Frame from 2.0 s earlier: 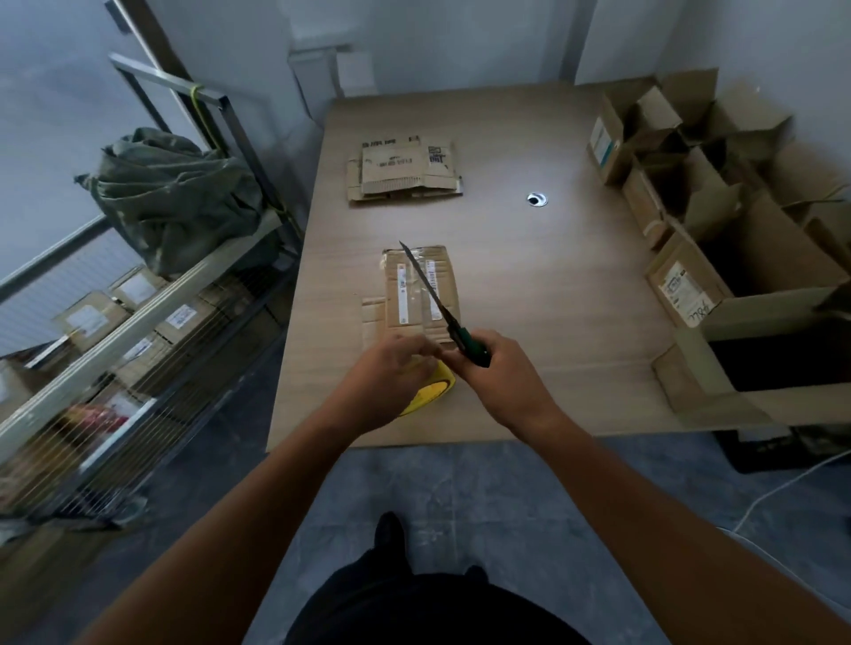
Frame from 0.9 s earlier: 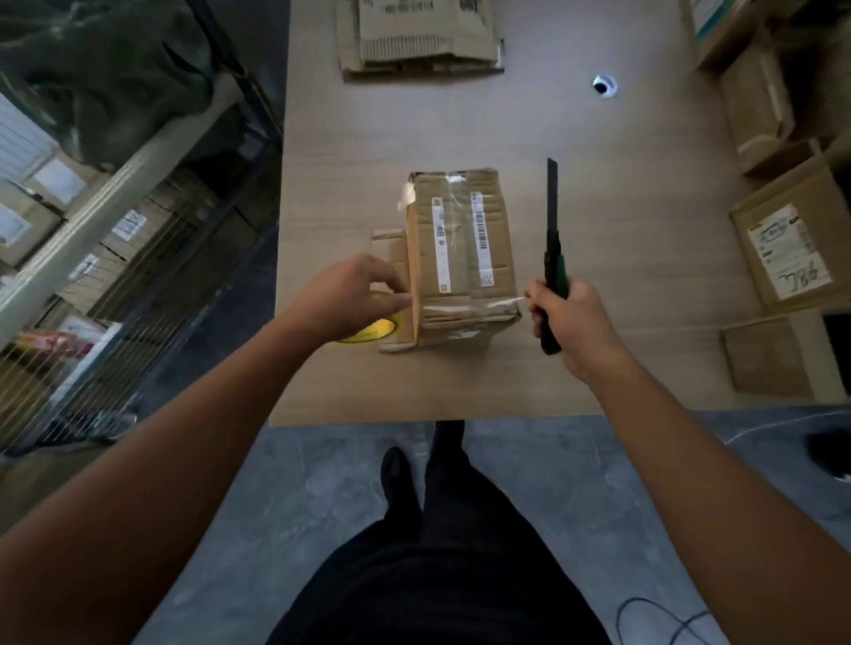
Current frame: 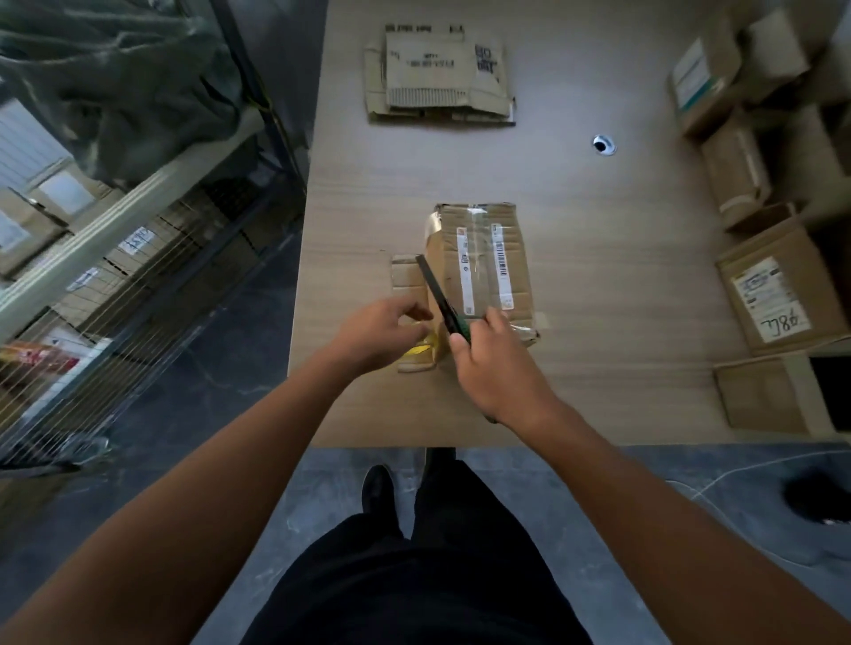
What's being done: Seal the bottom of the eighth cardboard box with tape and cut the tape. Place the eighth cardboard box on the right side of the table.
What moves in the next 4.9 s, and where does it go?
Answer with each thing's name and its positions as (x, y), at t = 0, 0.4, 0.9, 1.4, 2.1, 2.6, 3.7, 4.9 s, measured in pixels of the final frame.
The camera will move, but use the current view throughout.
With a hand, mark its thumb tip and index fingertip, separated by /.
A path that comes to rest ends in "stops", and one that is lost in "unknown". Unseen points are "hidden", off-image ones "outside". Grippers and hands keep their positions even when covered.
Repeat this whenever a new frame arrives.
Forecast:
yellow tape roll: (415, 346) (385, 352) (289, 367) (305, 372) (322, 378) (323, 388) stops
green-handled utility knife: (455, 327) (445, 347) (392, 373) (387, 351) stops
cardboard box with two white label strips: (479, 273) (469, 278) (473, 282) (473, 282) (473, 282) (480, 276) (481, 291) (511, 318)
left hand: (429, 325)/(431, 316) (417, 329)/(408, 329) (328, 392)/(326, 386) (343, 398)/(343, 391) (363, 406)/(363, 366) (474, 304)/(445, 257) (472, 216)/(439, 205) (521, 329)/(503, 327)
right hand: (453, 335)/(467, 337) (441, 349)/(464, 347) (390, 390)/(404, 388) (386, 382)/(405, 347) (384, 376)/(402, 345) (532, 312)/(552, 279) (506, 213)/(526, 194) (607, 344)/(622, 328)

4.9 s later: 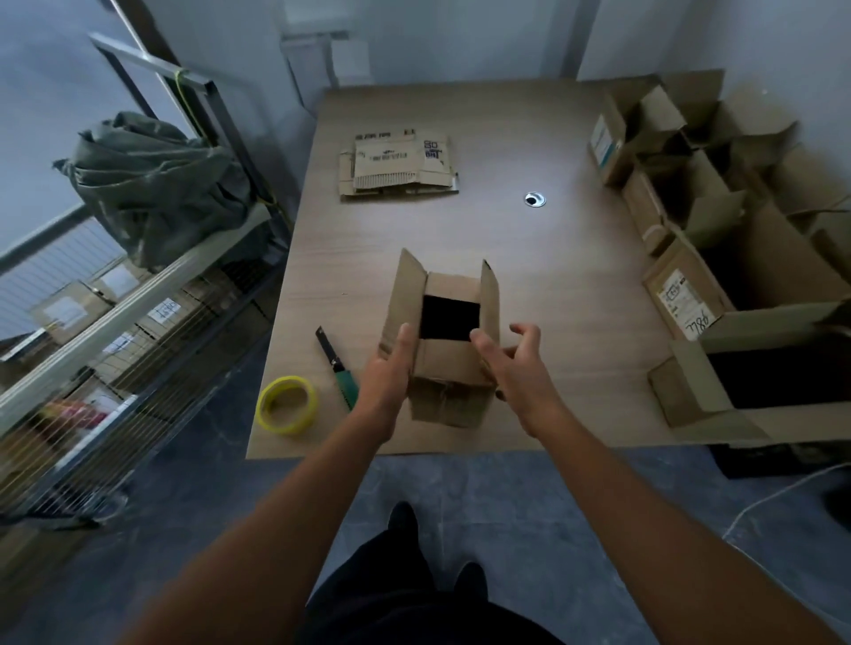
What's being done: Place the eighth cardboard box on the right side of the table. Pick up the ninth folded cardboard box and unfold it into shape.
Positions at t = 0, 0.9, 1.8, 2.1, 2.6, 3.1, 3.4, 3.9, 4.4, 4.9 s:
cardboard box with two white label strips: (448, 339) (457, 354) (469, 350) (518, 224) (565, 143) (574, 148) stops
cardboard box with black Chinese lettering: (400, 158) (400, 158) (400, 158) (400, 158) (400, 158) (400, 158) (401, 161) (427, 166) (489, 275) (485, 301)
left hand: (410, 324)/(410, 331) (434, 420)/(437, 384) (424, 359)/(395, 313) (499, 224)/(469, 205) (563, 121)/(534, 117) (394, 150)/(361, 145) (385, 153)/(361, 156) (413, 180)/(387, 163) (424, 248)/(436, 277) (455, 282)/(452, 260)
right hand: (475, 328)/(508, 324) (465, 363)/(463, 322) (499, 304)/(514, 276) (591, 203)/(608, 185) (605, 109)/(613, 91) (449, 146)/(461, 137) (428, 155)/(446, 152) (451, 153)/(470, 133) (555, 245)/(525, 258) (532, 284)/(520, 250)

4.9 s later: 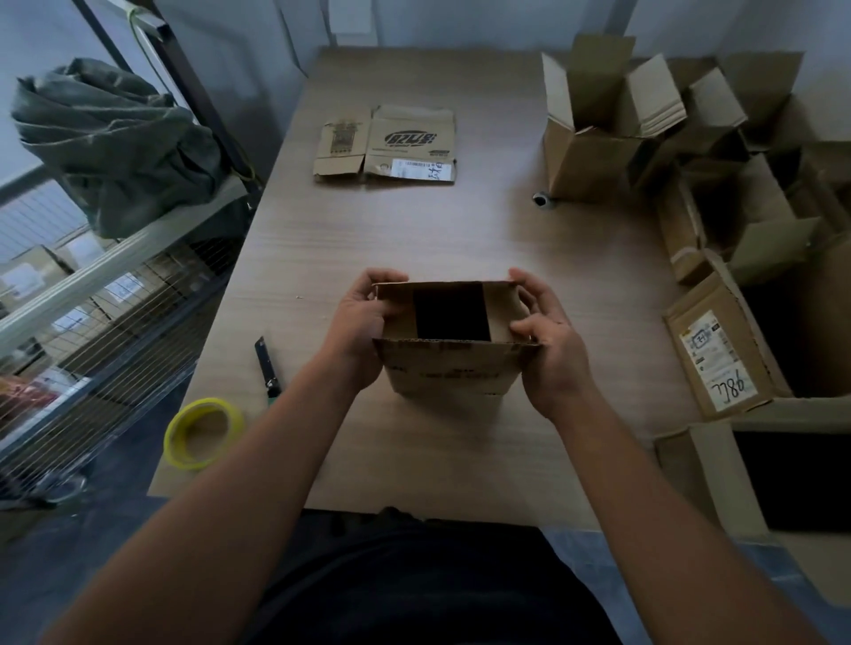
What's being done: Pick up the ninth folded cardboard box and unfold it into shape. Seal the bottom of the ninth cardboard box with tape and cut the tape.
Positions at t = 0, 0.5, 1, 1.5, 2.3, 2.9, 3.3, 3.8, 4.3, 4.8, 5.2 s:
yellow tape roll: (203, 434) (203, 434) (203, 434) (203, 434) (203, 434) (203, 434) (197, 424) (236, 408) (340, 363) (347, 355) (352, 357)
cardboard box with black Chinese lettering: (449, 336) (445, 348) (447, 369) (423, 401) (429, 408) (416, 413) (400, 402) (381, 399) (402, 396) stops
left hand: (411, 309)/(407, 282) (392, 310)/(407, 318) (404, 344)/(411, 359) (389, 389)/(406, 394) (380, 386)/(387, 395) (380, 384)/(379, 382) (214, 442)/(227, 416) (213, 465)/(216, 447) (322, 423)/(340, 391) (342, 408)/(352, 374) (362, 407)/(362, 374)
right hand: (512, 324)/(502, 275) (496, 314)/(498, 311) (500, 338)/(482, 340) (469, 378)/(470, 362) (484, 393)/(470, 374) (442, 405)/(470, 359) (355, 411)/(385, 360) (335, 416)/(368, 354) (347, 396)/(372, 379) (376, 383)/(381, 382) (373, 382)/(381, 370)

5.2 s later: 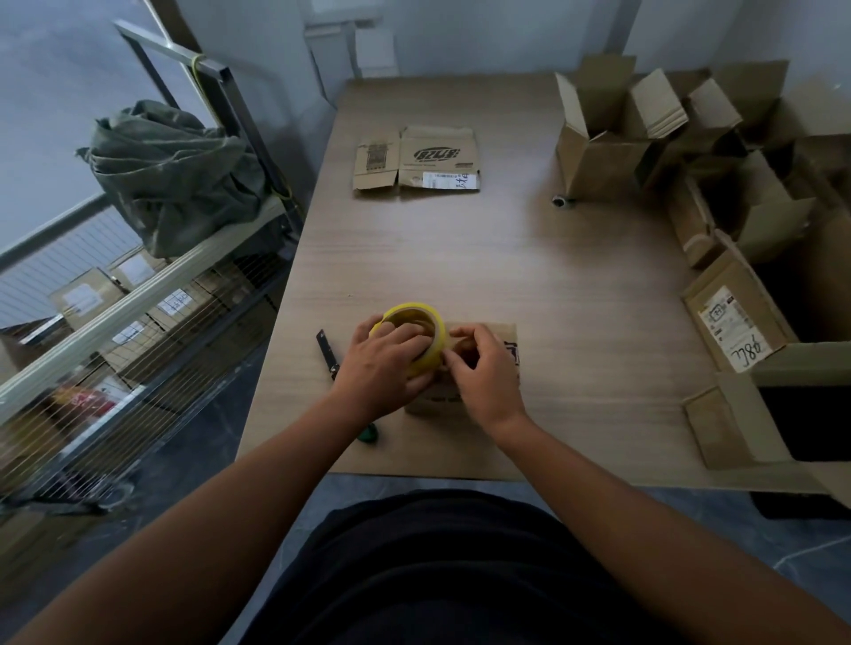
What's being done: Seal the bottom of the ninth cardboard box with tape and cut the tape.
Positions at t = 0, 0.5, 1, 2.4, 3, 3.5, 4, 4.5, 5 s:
yellow tape roll: (412, 336) (414, 338) (420, 334) (347, 352) (363, 342) (368, 348) (370, 357) (372, 347) (374, 336)
green-handled utility knife: (335, 372) (335, 372) (335, 372) (335, 372) (335, 372) (341, 383) (377, 454) (410, 331) (386, 367)
cardboard box with black Chinese lettering: (461, 366) (461, 366) (461, 366) (444, 364) (443, 356) (450, 361) (450, 361) (450, 361) (442, 346)
left hand: (431, 372)/(425, 348) (437, 376)/(428, 351) (443, 371)/(430, 350) (381, 329)/(368, 326) (391, 331)/(394, 299) (392, 331)/(393, 302) (395, 335)/(391, 318) (389, 338)/(379, 327) (364, 344)/(374, 340)
right hand: (441, 350)/(447, 339) (447, 352)/(446, 350) (535, 339)/(534, 342) (453, 331)/(468, 313) (457, 331)/(474, 309) (333, 426)/(356, 413) (364, 463)/(371, 465) (389, 347)/(405, 360) (371, 369)/(406, 375)

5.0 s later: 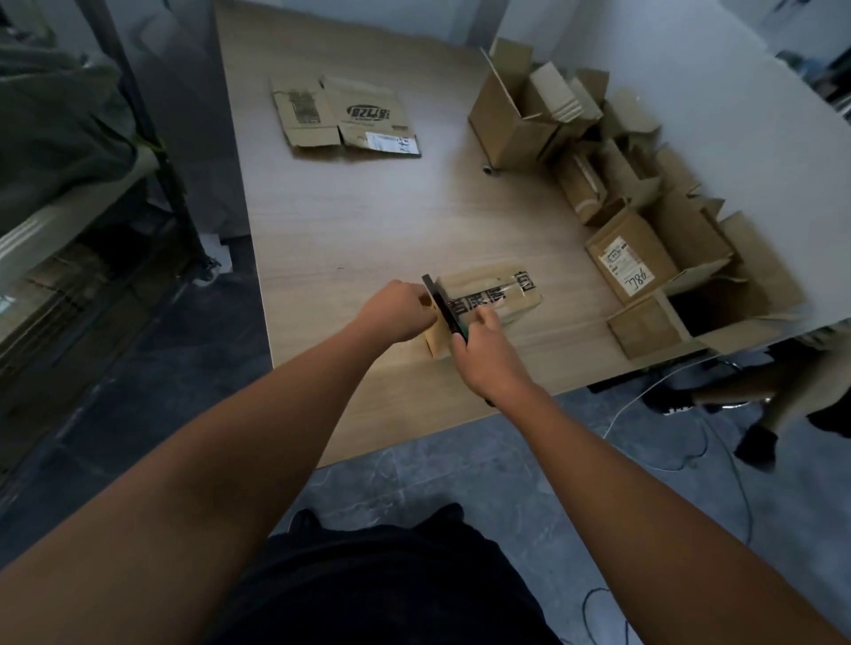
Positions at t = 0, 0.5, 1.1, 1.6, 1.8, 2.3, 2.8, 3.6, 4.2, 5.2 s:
yellow tape roll: (425, 303) (400, 343) (397, 330) (397, 387) (396, 375) (537, 386) (553, 396) (412, 228) (392, 272) (380, 291)
green-handled utility knife: (455, 328) (450, 336) (482, 288) (472, 308) (500, 294) (582, 333) (592, 345) (543, 236) (491, 268) (453, 291)
cardboard box with black Chinese lettering: (485, 303) (485, 301) (483, 305) (446, 297) (450, 297) (450, 297) (450, 297) (450, 297) (450, 297) (459, 299)
left hand: (428, 311)/(423, 307) (424, 313)/(423, 313) (416, 309)/(419, 313) (410, 348)/(423, 365) (412, 331)/(425, 347) (553, 359)/(567, 358) (559, 382)/(554, 380) (468, 218)/(435, 219) (432, 248)/(422, 251) (413, 271)/(404, 272)
right hand: (456, 331)/(472, 333) (458, 345)/(469, 340) (455, 313)/(484, 312) (453, 341)/(473, 304) (487, 315)/(493, 314) (558, 354)/(557, 368) (573, 360)/(574, 373) (522, 238)/(522, 244) (474, 256)/(470, 280) (448, 284)/(449, 306)

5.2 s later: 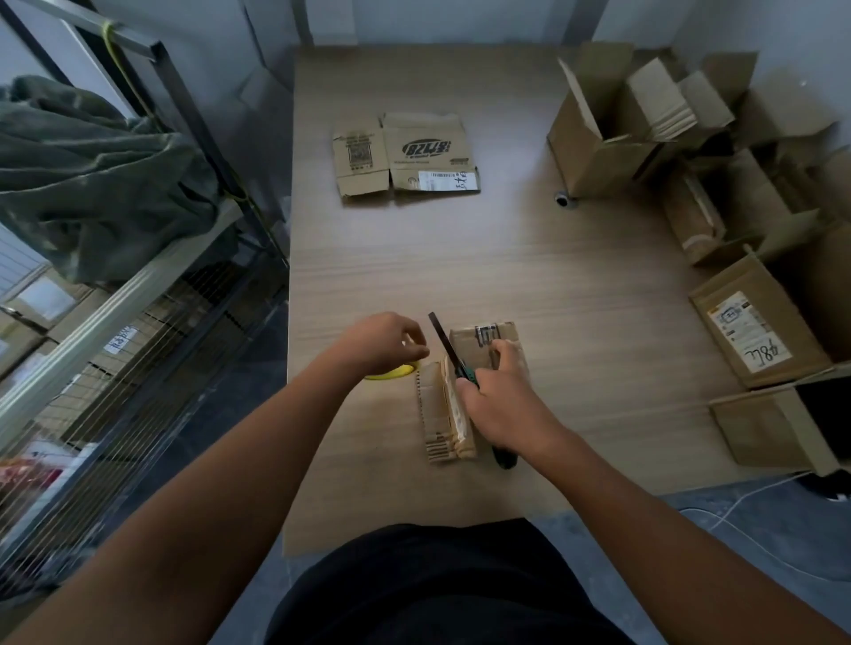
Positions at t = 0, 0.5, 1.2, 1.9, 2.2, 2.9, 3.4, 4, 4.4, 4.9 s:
yellow tape roll: (390, 368) (399, 385) (537, 521) (461, 489) (449, 457) (462, 451) (461, 446) (387, 477) (305, 515) (310, 476)
green-handled utility knife: (467, 379) (463, 369) (588, 445) (638, 395) (582, 397) (562, 394) (498, 436) (487, 450) (449, 483) (446, 477)
cardboard box with black Chinese lettering: (476, 386) (475, 387) (499, 395) (499, 395) (499, 395) (499, 395) (496, 381) (500, 386) (475, 417) (463, 396)
left hand: (426, 348)/(421, 345) (421, 350)/(419, 351) (538, 480)/(568, 474) (511, 455)/(491, 443) (497, 426)/(477, 420) (484, 429)/(468, 424) (468, 442)/(464, 421) (411, 465)/(404, 463) (341, 545)/(349, 526) (358, 482)/(356, 480)
right hand: (454, 376)/(463, 393) (455, 372)/(464, 379) (563, 486)/(561, 484) (594, 425)/(593, 437) (567, 413)/(568, 431) (557, 409)/(561, 423) (493, 444)/(499, 437) (483, 462)/(495, 462) (450, 506)/(466, 503) (448, 494)/(471, 503)

